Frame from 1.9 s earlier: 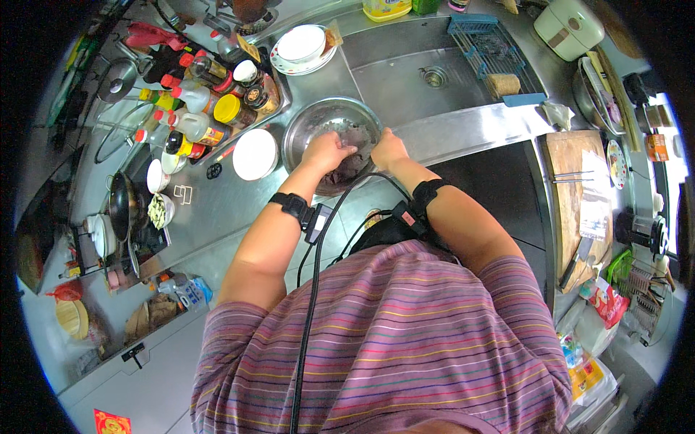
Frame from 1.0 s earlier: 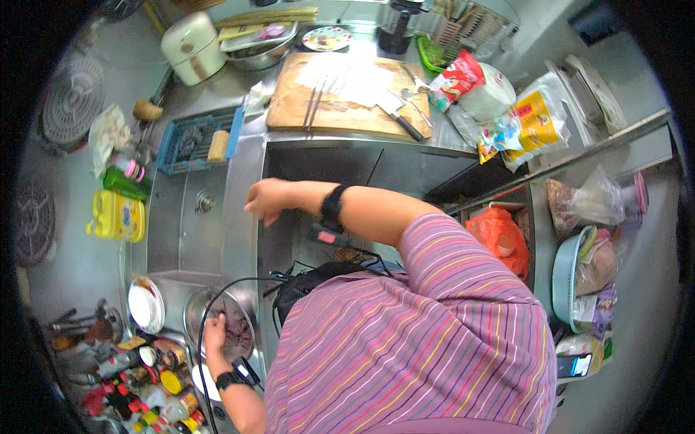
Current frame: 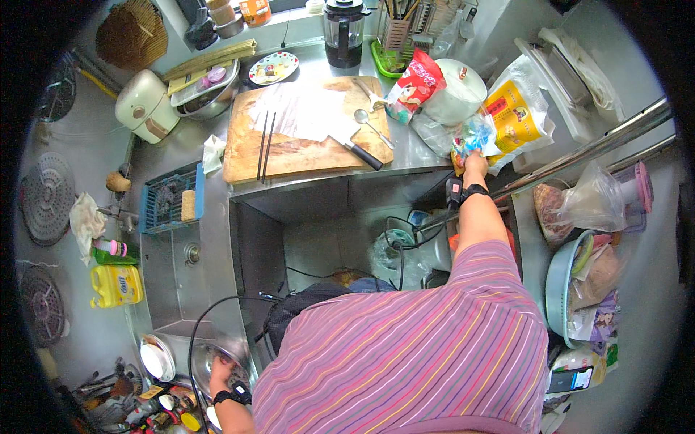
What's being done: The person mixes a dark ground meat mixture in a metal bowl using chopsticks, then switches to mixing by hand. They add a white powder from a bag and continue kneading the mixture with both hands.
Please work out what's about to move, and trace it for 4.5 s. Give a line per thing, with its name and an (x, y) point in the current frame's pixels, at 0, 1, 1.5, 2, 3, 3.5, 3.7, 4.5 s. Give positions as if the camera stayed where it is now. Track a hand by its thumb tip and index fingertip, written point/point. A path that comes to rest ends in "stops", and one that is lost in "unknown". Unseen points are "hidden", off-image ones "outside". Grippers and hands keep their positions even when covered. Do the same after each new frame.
blue and white flour bag with vegetable picture: (474, 139) (303, 219) (190, 371) (204, 390) (195, 372) (195, 368) (195, 365) (210, 387)
left hand: (236, 363)/(225, 363) (228, 358)/(225, 359) (220, 379)/(220, 380) (226, 385)/(226, 385) stops
right hand: (476, 146)/(473, 154) (347, 178)/(345, 177) (183, 326)/(181, 321) (191, 359)/(189, 352) (185, 343)/(184, 338) (184, 338)/(184, 336) (183, 338)/(182, 334) (200, 354)/(200, 351)

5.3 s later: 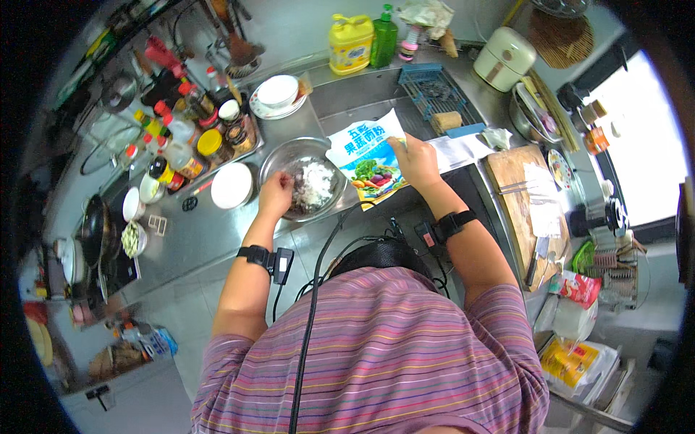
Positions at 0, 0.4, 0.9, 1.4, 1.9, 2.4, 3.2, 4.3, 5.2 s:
blue and white flour bag with vegetable picture: (369, 158) (500, 168) (567, 315) (555, 355) (554, 347) (553, 341) stops
left hand: (291, 180)/(287, 179) (279, 174)/(276, 171) (272, 159)/(265, 154) (278, 156)/(270, 149) (264, 177)/(259, 165) (296, 203)/(284, 173) (326, 157)/(321, 164) (328, 182)/(320, 180) (308, 166)/(302, 166)
right hand: (390, 141)/(396, 144) (507, 166)/(493, 165) (553, 337)/(542, 330) (542, 371)/(534, 370) (547, 350)/(538, 348) (530, 305)/(526, 312) (341, 190)/(346, 194) (335, 185)/(342, 185) (335, 183)/(341, 181)

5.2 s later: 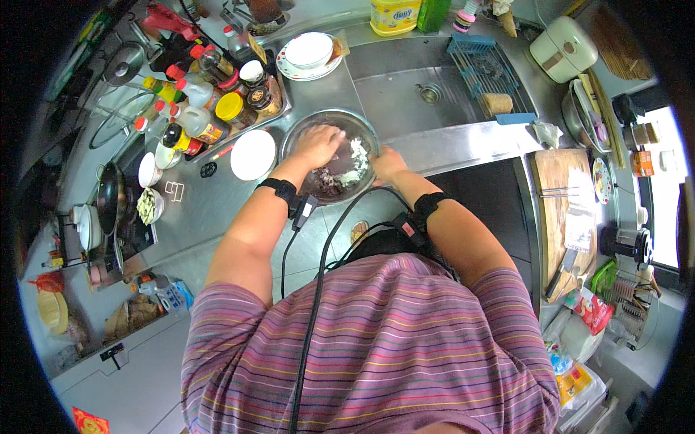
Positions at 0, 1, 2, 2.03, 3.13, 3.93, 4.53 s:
dark purplish dough-like mixture: (338, 166) (345, 168) (349, 172) (349, 172) (345, 172) (345, 170) (357, 172)
left hand: (340, 136)/(333, 135) (356, 140)/(347, 137) (363, 171)/(359, 166) (363, 169)/(358, 166) (337, 160)/(338, 155) (343, 140)/(321, 138) (357, 177)/(365, 159)
right hand: (368, 157)/(375, 154) (369, 157)/(376, 159) (366, 158)/(374, 154) (366, 158)/(374, 155) (373, 169)/(372, 173) (379, 158)/(390, 165) (382, 161)/(388, 160)

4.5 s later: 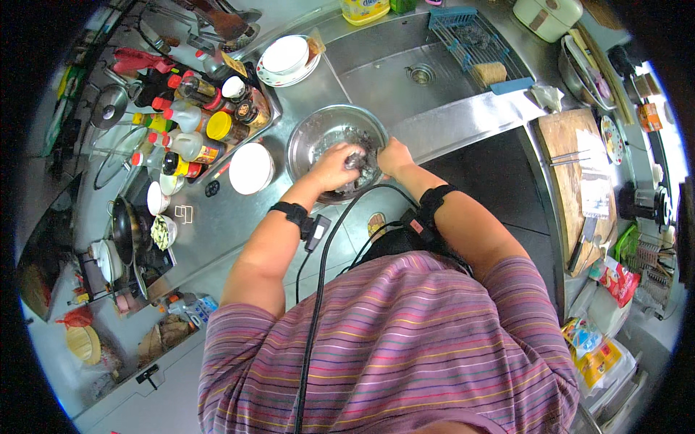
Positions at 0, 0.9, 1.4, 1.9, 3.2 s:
left hand: (356, 173)/(361, 154) (367, 156)/(363, 154) (371, 165)/(373, 155) (341, 143)/(320, 152) (370, 156)/(356, 133)
right hand: (380, 152)/(386, 149) (374, 155)/(385, 156) (374, 159)/(383, 167) (381, 146)/(385, 144) (373, 152)/(385, 145)

